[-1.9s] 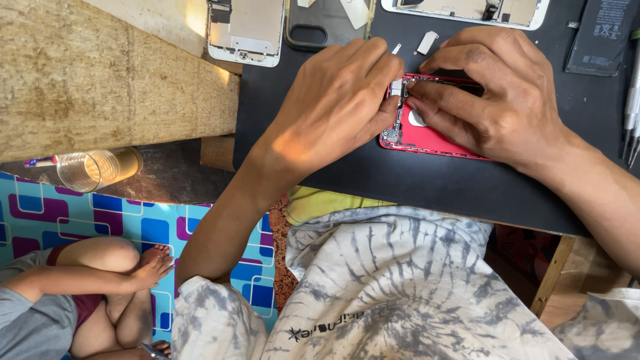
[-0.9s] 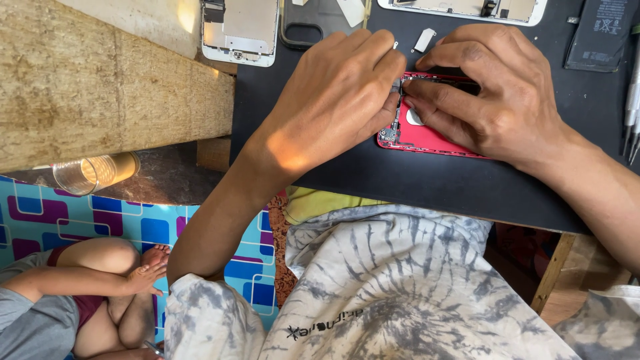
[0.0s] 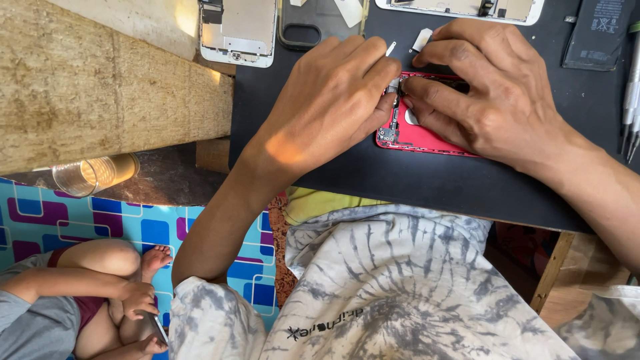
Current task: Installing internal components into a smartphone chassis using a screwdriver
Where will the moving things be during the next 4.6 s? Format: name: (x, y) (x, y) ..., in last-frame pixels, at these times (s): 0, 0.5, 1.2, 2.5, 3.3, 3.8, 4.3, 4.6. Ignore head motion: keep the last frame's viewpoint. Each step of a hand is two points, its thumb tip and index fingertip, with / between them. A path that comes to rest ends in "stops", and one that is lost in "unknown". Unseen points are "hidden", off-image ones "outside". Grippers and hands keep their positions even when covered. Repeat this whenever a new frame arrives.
right hand: (409, 91)/(411, 80) (410, 97)/(414, 91) (411, 101)/(405, 88) (414, 103)/(416, 93) (415, 96)/(415, 85) (417, 104)/(413, 87) (414, 95)/(413, 85) (414, 94)/(412, 81)

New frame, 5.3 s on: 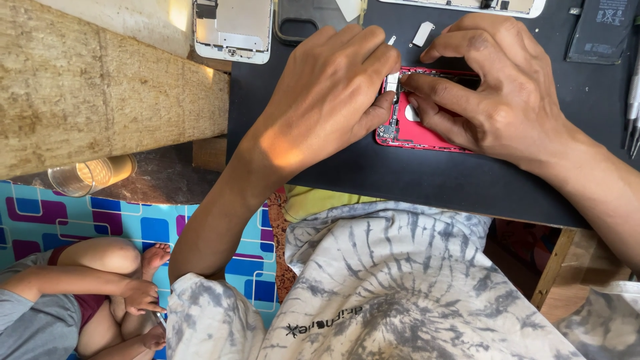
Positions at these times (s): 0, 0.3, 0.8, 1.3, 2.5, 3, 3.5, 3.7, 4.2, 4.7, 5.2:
left hand: (384, 83)/(379, 73) (388, 81)/(386, 72) (391, 82)/(386, 72) (388, 80)/(389, 70) stops
right hand: (412, 89)/(412, 77) (414, 91)/(414, 79) (414, 89)/(414, 77) (416, 92)/(415, 79) (419, 90)/(419, 78) (418, 94)/(415, 79) (417, 87)/(414, 75) (419, 96)/(419, 85) (418, 99)/(415, 86) (417, 104)/(411, 86) (418, 94)/(417, 84)

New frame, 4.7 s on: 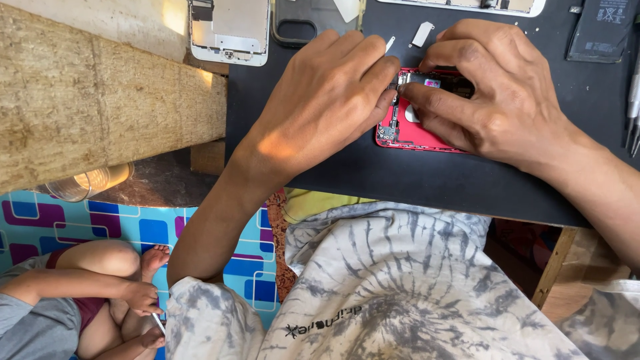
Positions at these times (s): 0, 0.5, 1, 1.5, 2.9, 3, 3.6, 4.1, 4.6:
left hand: (387, 78)/(387, 66) (389, 81)/(388, 69) (386, 83)/(382, 81) (385, 90)/(383, 91) (407, 139)/(380, 99) (410, 140)/(386, 82) (405, 134)/(386, 84) (401, 129)/(387, 86) (399, 127)/(387, 84)
right hand: (416, 104)/(409, 86) (416, 95)/(415, 84) (416, 98)/(407, 81) (418, 93)/(412, 78) (413, 97)/(398, 78) (411, 94)/(399, 82) (418, 102)/(406, 93) stops

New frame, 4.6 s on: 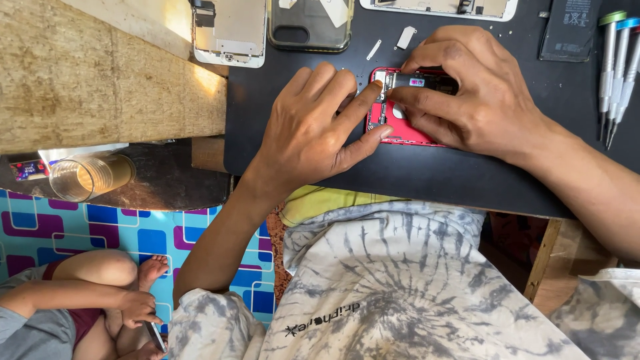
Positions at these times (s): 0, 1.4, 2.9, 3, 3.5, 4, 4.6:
left hand: (391, 121)/(378, 82) (389, 123)/(380, 94) (385, 122)/(380, 100) (387, 121)/(381, 98) (392, 127)/(384, 99) (392, 128)/(381, 109) (391, 125)/(381, 103)

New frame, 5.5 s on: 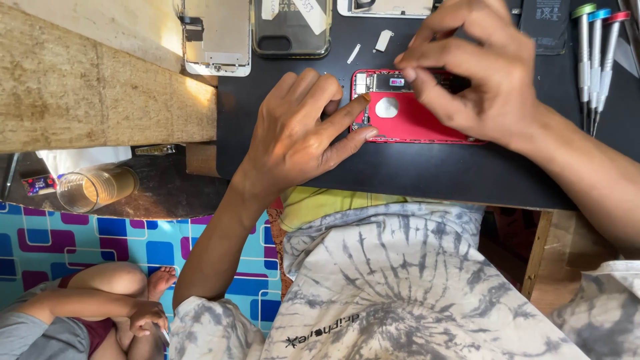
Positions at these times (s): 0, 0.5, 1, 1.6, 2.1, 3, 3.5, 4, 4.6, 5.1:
left hand: (376, 124)/(370, 100) (384, 131)/(365, 103) (395, 152)/(378, 91) (369, 131)/(352, 96) (370, 130)/(359, 91) (392, 147)/(376, 68) (388, 145)/(376, 88) (388, 151)/(375, 87) (391, 150)/(372, 92) (391, 150)/(372, 91)

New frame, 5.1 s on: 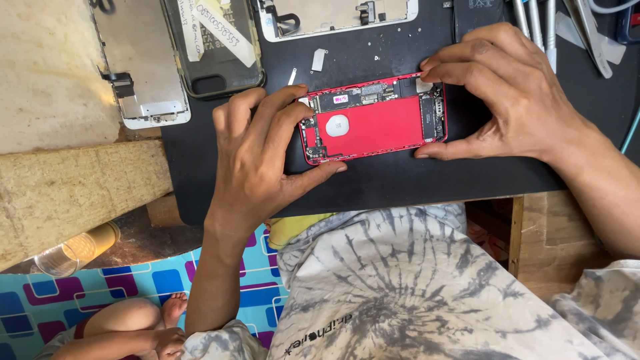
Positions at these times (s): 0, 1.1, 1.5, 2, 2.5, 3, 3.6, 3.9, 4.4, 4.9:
red-capped precision screwdriver: (551, 42) (551, 42) (551, 42) (551, 42) (551, 42) (551, 42) (551, 42) (562, 47) (597, 17) (531, 65)
right hand: (419, 141)/(431, 77) (421, 141)/(425, 73) (403, 67)/(399, 59) (410, 73)/(406, 59) (472, 71)/(473, 62) (452, 51)/(449, 44) (572, 28)/(583, 23) (558, 40)/(578, 25) outside (497, 87)/(614, 12)

